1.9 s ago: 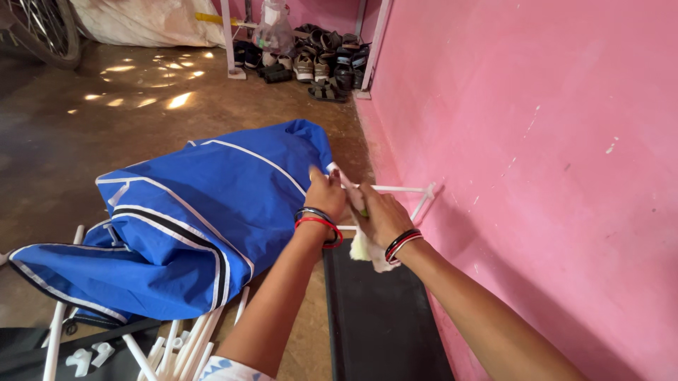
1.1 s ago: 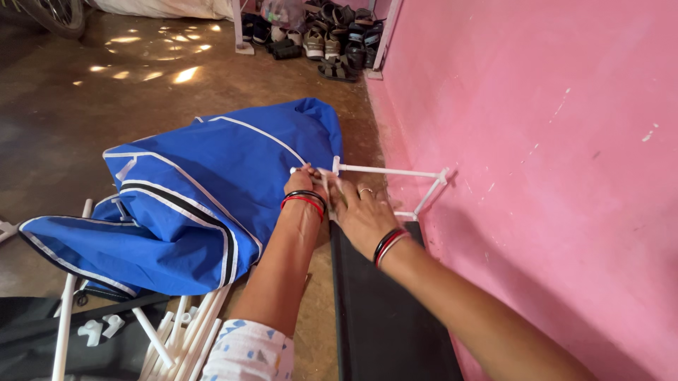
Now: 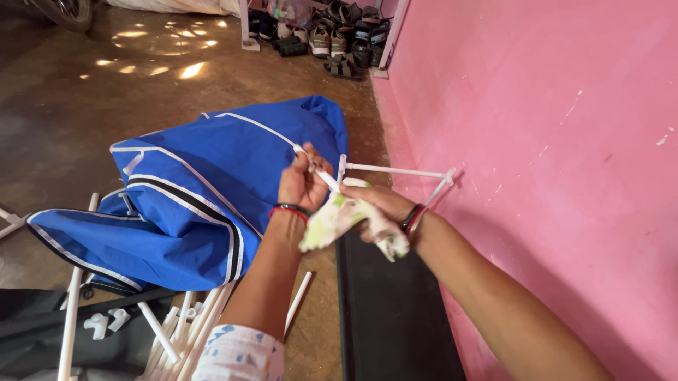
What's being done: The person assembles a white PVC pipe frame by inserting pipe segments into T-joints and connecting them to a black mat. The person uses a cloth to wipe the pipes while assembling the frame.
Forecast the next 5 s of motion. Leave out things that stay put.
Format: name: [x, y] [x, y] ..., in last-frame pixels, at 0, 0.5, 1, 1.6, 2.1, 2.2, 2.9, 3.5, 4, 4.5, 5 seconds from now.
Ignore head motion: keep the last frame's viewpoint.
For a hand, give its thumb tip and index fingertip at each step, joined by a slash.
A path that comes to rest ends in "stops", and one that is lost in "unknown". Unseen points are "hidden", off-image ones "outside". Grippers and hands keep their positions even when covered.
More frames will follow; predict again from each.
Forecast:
white cloth with green print: [352, 218] [336, 171] [384, 213] [461, 188] [395, 226] [394, 224] [369, 176] [358, 156] [359, 157] [358, 167] [315, 219]
white plastic pipe: [334, 186] [338, 187] [384, 229] [410, 201] [400, 185] [397, 183] [365, 141] [348, 118] [346, 115] [342, 128] [342, 128]
left hand: [299, 151]/[309, 148] [319, 154]/[350, 149] [398, 178]/[400, 172] [376, 206]/[376, 211] [369, 210]/[374, 202] [364, 209]/[365, 200] [349, 162]/[339, 144] [350, 162]/[347, 147] [347, 164]/[346, 149] [344, 172]/[346, 168] [224, 223]/[230, 233]
right hand: [344, 188]/[342, 206] [331, 191]/[330, 162] [387, 174]/[385, 178] [475, 161]/[470, 162] [383, 190]/[379, 197] [383, 190]/[377, 196] [366, 152]/[364, 146] [354, 135]/[357, 135] [351, 137]/[354, 138] [360, 141]/[364, 137] [326, 183]/[311, 198]

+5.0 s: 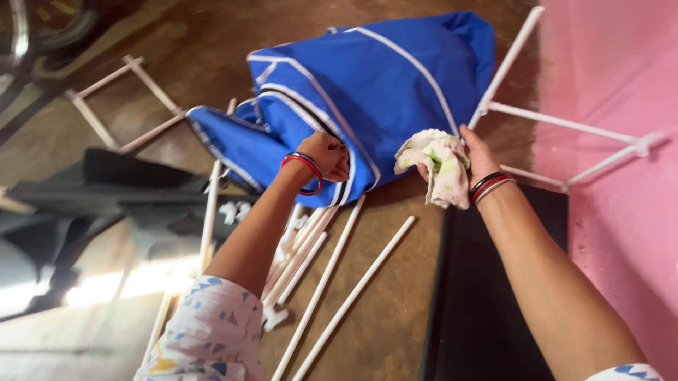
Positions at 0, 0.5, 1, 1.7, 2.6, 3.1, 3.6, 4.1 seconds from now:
white cloth with green print: [436, 164] [376, 196] [384, 207] [426, 198] [462, 166] [459, 183] [458, 179] [476, 193]
white plastic pipe: [302, 269] [302, 269] [334, 252] [388, 224] [452, 145] [455, 149] [467, 180] [450, 175]
left hand: [344, 149]/[347, 161] [298, 214]/[298, 215] [338, 239]/[337, 237] [396, 175]/[386, 179] [428, 96]/[432, 106] [443, 115]/[446, 115] [458, 128]/[454, 134] [408, 132]/[413, 126]
right hand: [461, 125]/[437, 140] [368, 182]/[367, 186] [375, 191]/[373, 194] [414, 167]/[407, 180] [474, 165]/[452, 159] [463, 168]/[455, 171] [465, 170]/[465, 157] [476, 182]/[463, 183]

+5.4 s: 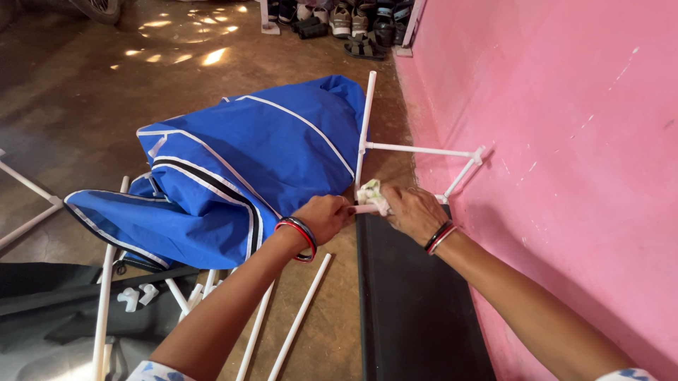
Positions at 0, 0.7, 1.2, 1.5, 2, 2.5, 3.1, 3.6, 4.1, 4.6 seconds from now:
white cloth with green print: [373, 197] [379, 244] [367, 217] [416, 207] [377, 197] [377, 194] [385, 212] [430, 210] [416, 220] [413, 217]
white plastic pipe: [371, 208] [385, 223] [389, 221] [373, 206] [386, 197] [386, 194] [398, 217] [400, 209] [388, 201] [399, 215]
left hand: [350, 207]/[349, 212] [361, 220]/[369, 209] [365, 213]/[358, 239] [338, 204]/[335, 220] [370, 232]/[366, 219] [378, 223]/[367, 218] [388, 245]/[378, 245] [382, 230]/[383, 236] [356, 223]/[361, 203] [374, 242]/[384, 237]
right hand: [382, 212]/[384, 192] [369, 221]/[381, 219] [370, 228]/[379, 214] [404, 206]/[412, 197] [372, 186]/[373, 190] [372, 182]/[370, 184] [394, 189]/[385, 198] [443, 167]/[425, 178] [414, 182]/[418, 180] [430, 183]/[433, 180]

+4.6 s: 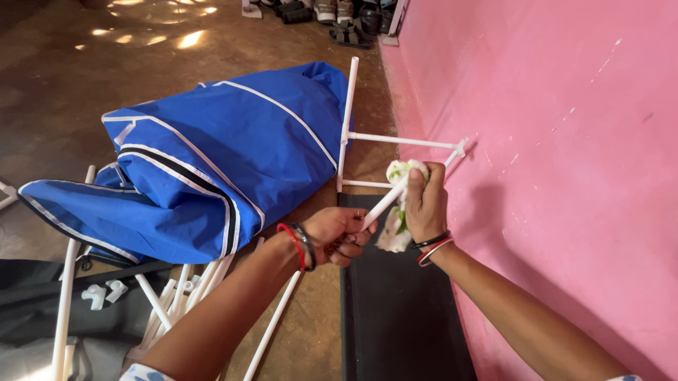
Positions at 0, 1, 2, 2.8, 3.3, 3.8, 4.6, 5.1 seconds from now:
white cloth with green print: [398, 206] [403, 194] [412, 185] [407, 187] [406, 195] [400, 196] [395, 232] [391, 233]
white plastic pipe: [385, 204] [389, 195] [393, 197] [389, 192] [383, 208] [388, 195] [372, 200] [368, 207]
left hand: [358, 232]/[369, 227] [372, 220]/[374, 223] [385, 199]/[388, 208] [387, 194]/[394, 208] [382, 205]/[391, 213] [373, 213]/[372, 206] [359, 201]/[355, 201] [352, 216]/[357, 213]
right hand: [415, 171]/[419, 169] [405, 158]/[400, 163] [411, 143]/[407, 150] [407, 148]/[402, 155] [404, 157]/[398, 162] [403, 166]/[399, 168] [388, 183]/[387, 206] [382, 181]/[387, 207]

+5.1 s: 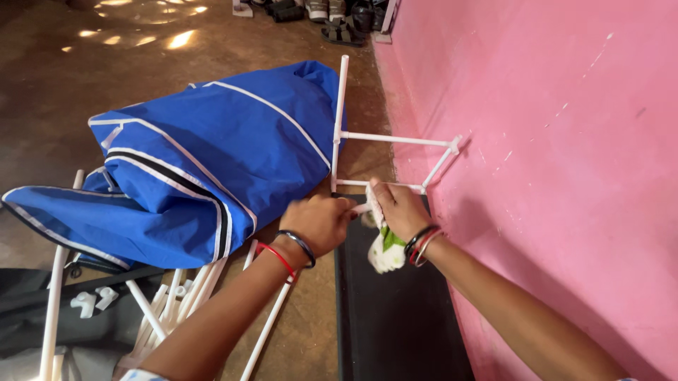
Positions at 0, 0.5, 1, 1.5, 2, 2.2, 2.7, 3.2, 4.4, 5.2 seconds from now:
white cloth with green print: [383, 235] [360, 204] [366, 253] [376, 248] [379, 229] [382, 224] [388, 248] [398, 219] [379, 206] [380, 267]
white plastic pipe: [360, 210] [363, 196] [357, 200] [358, 216] [358, 205] [362, 200] [365, 203] [327, 177] [392, 200] [362, 207]
left hand: [344, 218]/[348, 215] [362, 207]/[361, 206] [348, 185]/[352, 182] [336, 191]/[341, 192] [330, 175]/[326, 196] [338, 183]/[338, 195] [357, 198]/[359, 194] [296, 197]/[297, 197] [383, 230]/[380, 233] [350, 181]/[359, 192]
right hand: [373, 183]/[379, 209] [367, 184]/[364, 171] [356, 201]/[356, 204] [352, 220]/[368, 211] [361, 211]/[370, 199] [364, 208]/[376, 198] [363, 212]/[374, 199] [405, 177]/[393, 182] [405, 170]/[391, 181] [359, 220]/[362, 230]

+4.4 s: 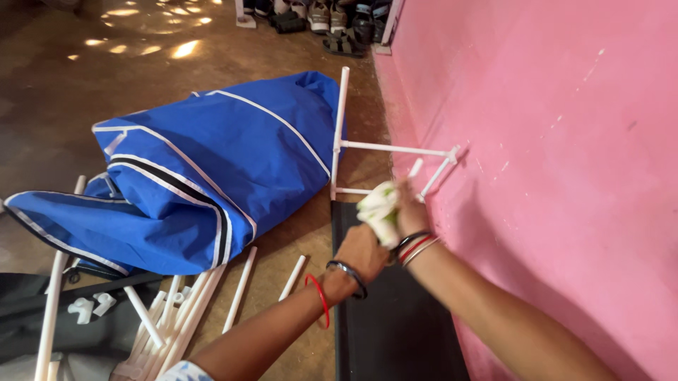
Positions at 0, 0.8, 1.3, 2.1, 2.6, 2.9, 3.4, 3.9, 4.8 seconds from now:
white cloth with green print: [381, 212] [382, 272] [382, 269] [384, 280] [399, 280] [389, 199] [365, 251] [362, 242] [402, 203]
white plastic pipe: [394, 206] [365, 213] [362, 214] [355, 216] [343, 210] [354, 212] [337, 215] [343, 210] [377, 223]
left hand: [385, 235]/[382, 238] [353, 187]/[362, 198] [351, 195]/[343, 197] [342, 187]/[333, 192] [303, 178]/[306, 176] [329, 190]/[325, 190] [314, 183]/[316, 180] [322, 180]/[328, 180] [361, 238]/[368, 240]
right hand: [408, 177]/[393, 188] [361, 226]/[364, 236] [354, 227]/[361, 221] [351, 236]/[362, 239] [366, 237]/[384, 245] [357, 217]/[397, 173] [342, 241]/[329, 232] [352, 212]/[338, 218] [415, 170]/[415, 177]

